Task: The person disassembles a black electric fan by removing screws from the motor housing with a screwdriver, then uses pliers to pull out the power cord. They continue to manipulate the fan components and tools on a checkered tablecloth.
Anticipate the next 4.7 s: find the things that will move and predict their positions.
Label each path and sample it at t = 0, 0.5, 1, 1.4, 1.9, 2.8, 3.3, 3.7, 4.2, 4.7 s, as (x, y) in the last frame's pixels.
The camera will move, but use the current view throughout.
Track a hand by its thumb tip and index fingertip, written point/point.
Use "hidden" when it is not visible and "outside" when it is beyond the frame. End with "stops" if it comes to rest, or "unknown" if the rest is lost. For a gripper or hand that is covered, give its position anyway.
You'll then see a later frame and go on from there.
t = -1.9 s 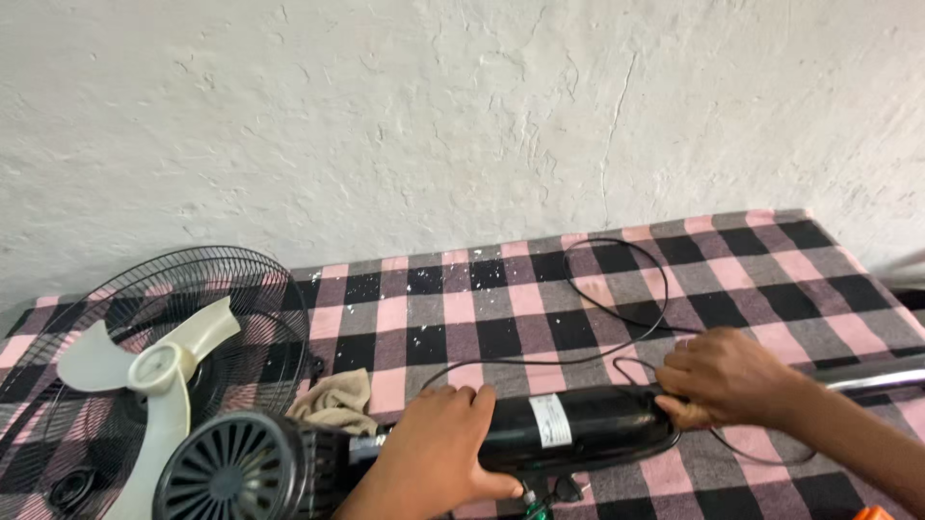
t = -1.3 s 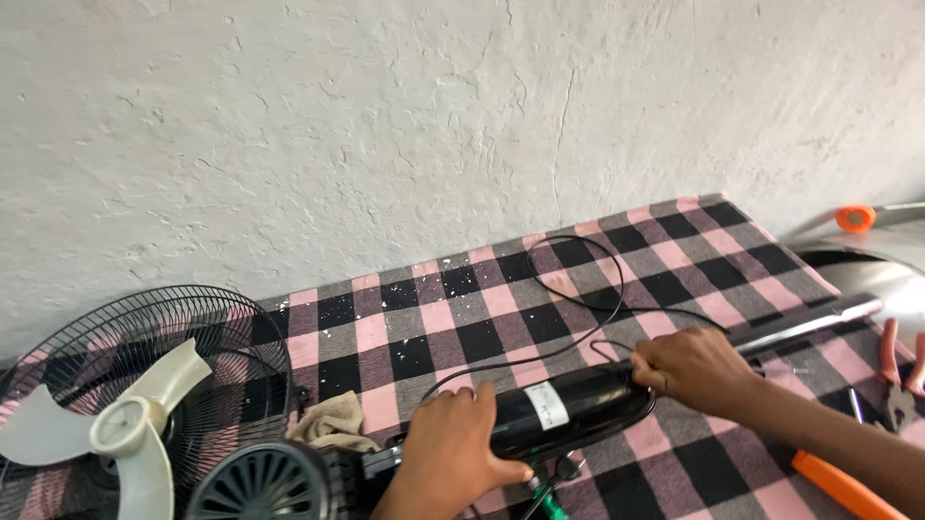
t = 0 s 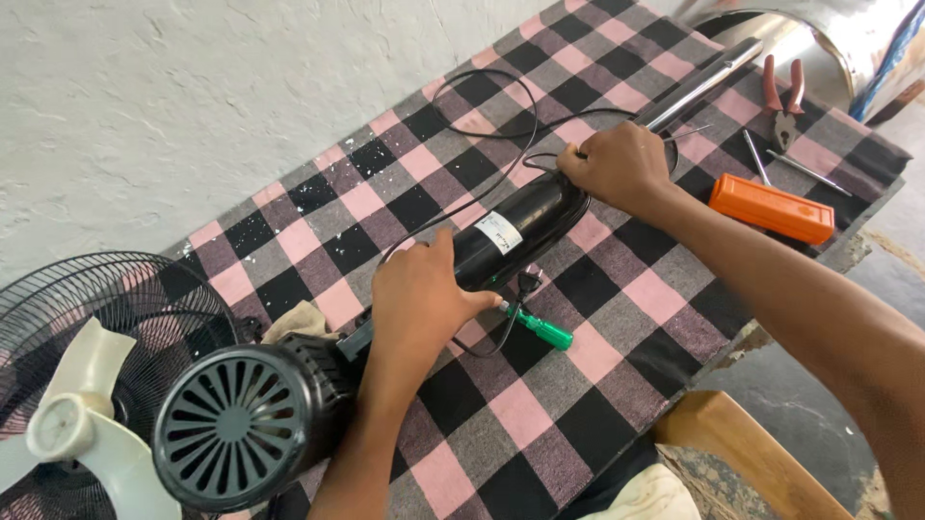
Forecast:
pliers with orange-red handles: (783, 107) (783, 107) (783, 107) (783, 107) (783, 107) (842, 120) (635, 242) (596, 230) (586, 208) (592, 208)
left hand: (499, 304)/(443, 259) (503, 302)/(446, 248) (505, 299)/(448, 250) (506, 305)/(444, 256) (506, 304)/(444, 240) (506, 305)/(449, 261) (500, 298)/(443, 261) (501, 302)/(444, 258) (509, 304)/(449, 260) (508, 301)/(453, 260)
right hand: (566, 150)/(591, 172) (557, 155)/(594, 174) (601, 166)/(656, 167) (808, 264)/(793, 256) (789, 135)/(781, 121) (812, 142)/(827, 115) (632, 228)/(611, 215) (606, 197)/(602, 208) (604, 179)/(590, 197) (633, 240)/(533, 237)

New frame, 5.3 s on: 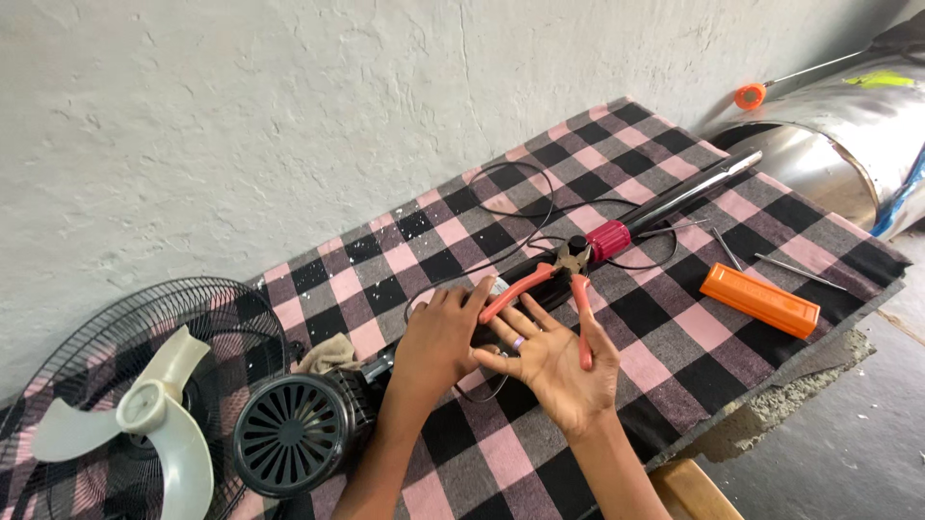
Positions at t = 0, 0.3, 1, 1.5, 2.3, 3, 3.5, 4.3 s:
pliers with orange-red handles: (562, 277) (564, 277) (585, 285) (614, 285) (563, 270) (597, 289) (629, 341) (621, 340)
left hand: (494, 352)/(487, 278) (490, 354)/(483, 273) (498, 357)/(463, 285) (498, 357)/(465, 283) (495, 358)/(468, 290) (498, 357)/(465, 292) (496, 354)/(462, 290) (487, 355)/(454, 294)
right hand: (590, 309)/(517, 287) (587, 318)/(517, 286) (618, 329)/(544, 303) (694, 308)/(601, 312) (569, 307)/(529, 266) (650, 348)/(611, 311) (629, 287)/(642, 282) (554, 238)/(595, 252)

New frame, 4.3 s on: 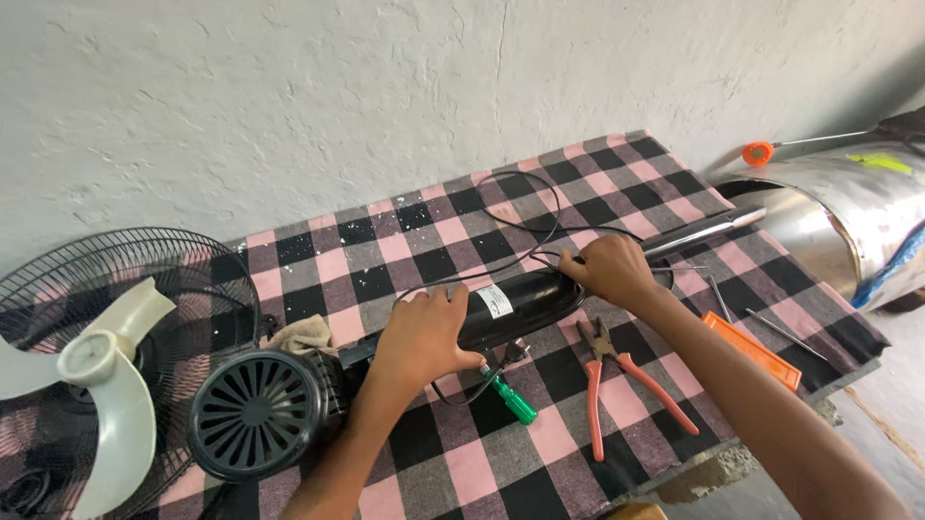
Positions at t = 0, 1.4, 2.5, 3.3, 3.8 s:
pliers with orange-red handles: (613, 370) (607, 367) (638, 387) (589, 328) (580, 321)
right hand: (562, 256)/(600, 277) (593, 354)/(627, 344) (647, 392)/(631, 404) (615, 377)/(597, 348) (611, 361)/(582, 320)

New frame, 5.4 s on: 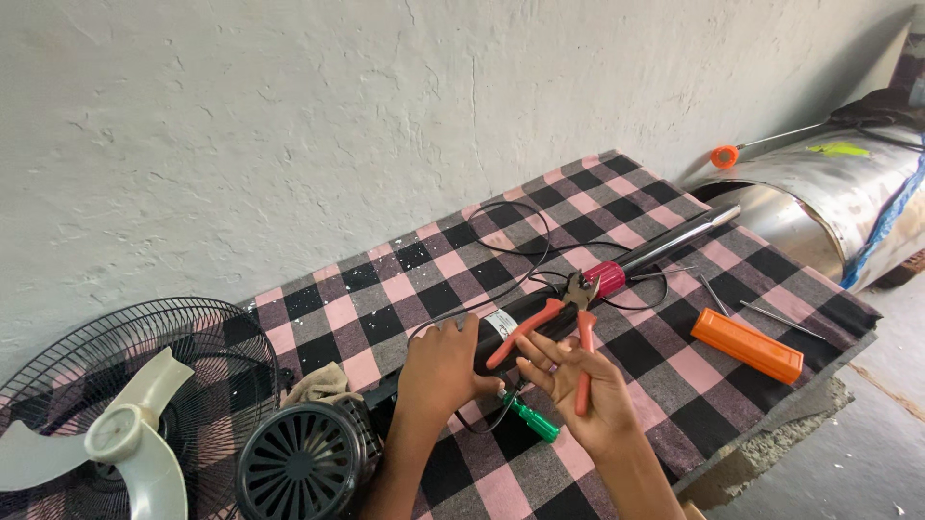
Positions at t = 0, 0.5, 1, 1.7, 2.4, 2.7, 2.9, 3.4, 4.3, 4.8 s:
pliers with orange-red handles: (567, 319) (680, 290) (622, 292) (619, 301) (628, 284) (601, 250) (572, 240) (619, 263) (628, 318) (624, 309)
right hand: (565, 346)/(567, 346) (657, 358)/(642, 325) (643, 332)/(634, 316) (636, 332)/(638, 273) (644, 308)/(632, 271) (629, 256)/(583, 246) (586, 241)/(550, 245) (638, 277)/(607, 241) (638, 355)/(647, 288) (634, 344)/(643, 290)

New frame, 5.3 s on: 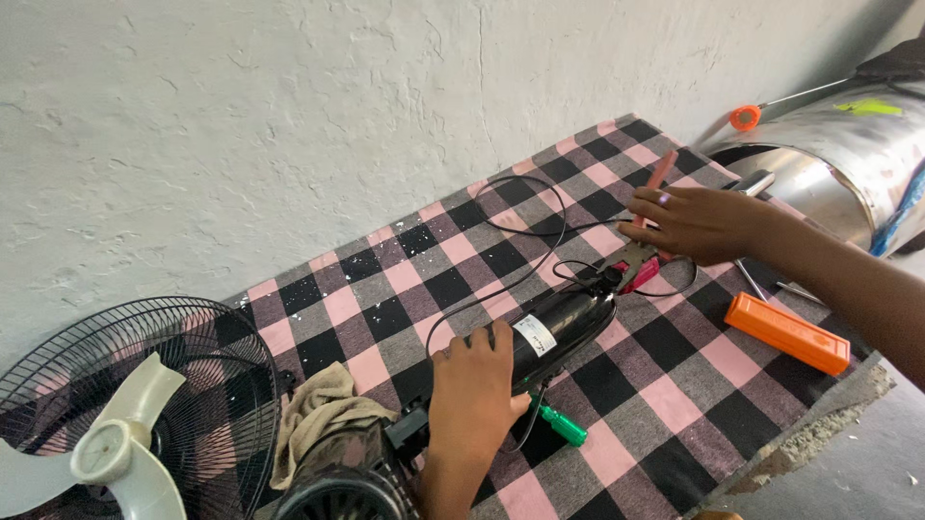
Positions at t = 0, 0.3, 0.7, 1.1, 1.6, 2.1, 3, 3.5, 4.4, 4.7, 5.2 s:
black fan motor and control housing: (491, 371) (490, 364) (481, 350) (482, 356) (479, 355) (478, 354) (473, 354) stops
pliers with orange-red handles: (650, 234) (626, 212) (697, 356) (645, 399) stops
right hand: (673, 241)/(618, 224) (657, 199)/(581, 227) (707, 374)/(671, 335) (609, 257)/(637, 270) (584, 265)/(612, 266) (609, 259)/(594, 257) (600, 272)/(589, 247) (588, 266)/(602, 263) (592, 269)/(589, 253) (599, 279)/(565, 244) (592, 265)/(577, 246)

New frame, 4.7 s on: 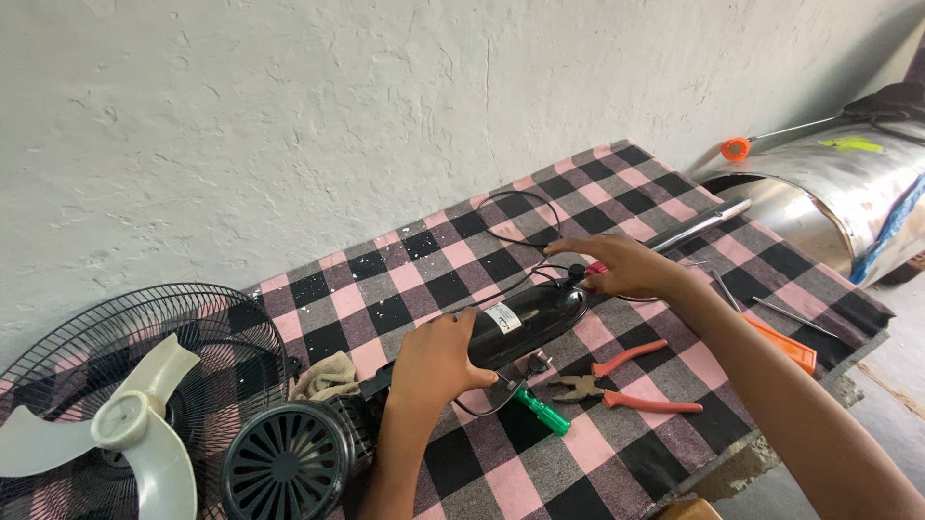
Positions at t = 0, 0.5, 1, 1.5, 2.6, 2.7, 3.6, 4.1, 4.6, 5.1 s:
black fan motor and control housing: (457, 350) (454, 346) (456, 348) (450, 347) (422, 340) (416, 318) (387, 311) (407, 322) (452, 292) (470, 303)
metal fan pole with red collar: (673, 237) (673, 237) (677, 235) (673, 231) (694, 239) (690, 234) (671, 270) (636, 290) stops
left hand: (493, 382)/(469, 315) (491, 380)/(467, 310) (493, 381)/(468, 315) (494, 381)/(466, 316) (469, 365)/(434, 291) (463, 349)/(428, 293) (442, 329)/(412, 303) (461, 324)/(426, 301) (500, 302)/(472, 271) (467, 265)/(460, 247)
right hand: (578, 282)/(549, 249) (574, 270)/(561, 253) (566, 280)/(574, 258) (567, 270)/(579, 260) (630, 277)/(613, 260) (614, 285)/(594, 260) (564, 331)/(562, 298) (577, 334)/(573, 302) (575, 336)/(578, 313) (575, 333)/(575, 310)

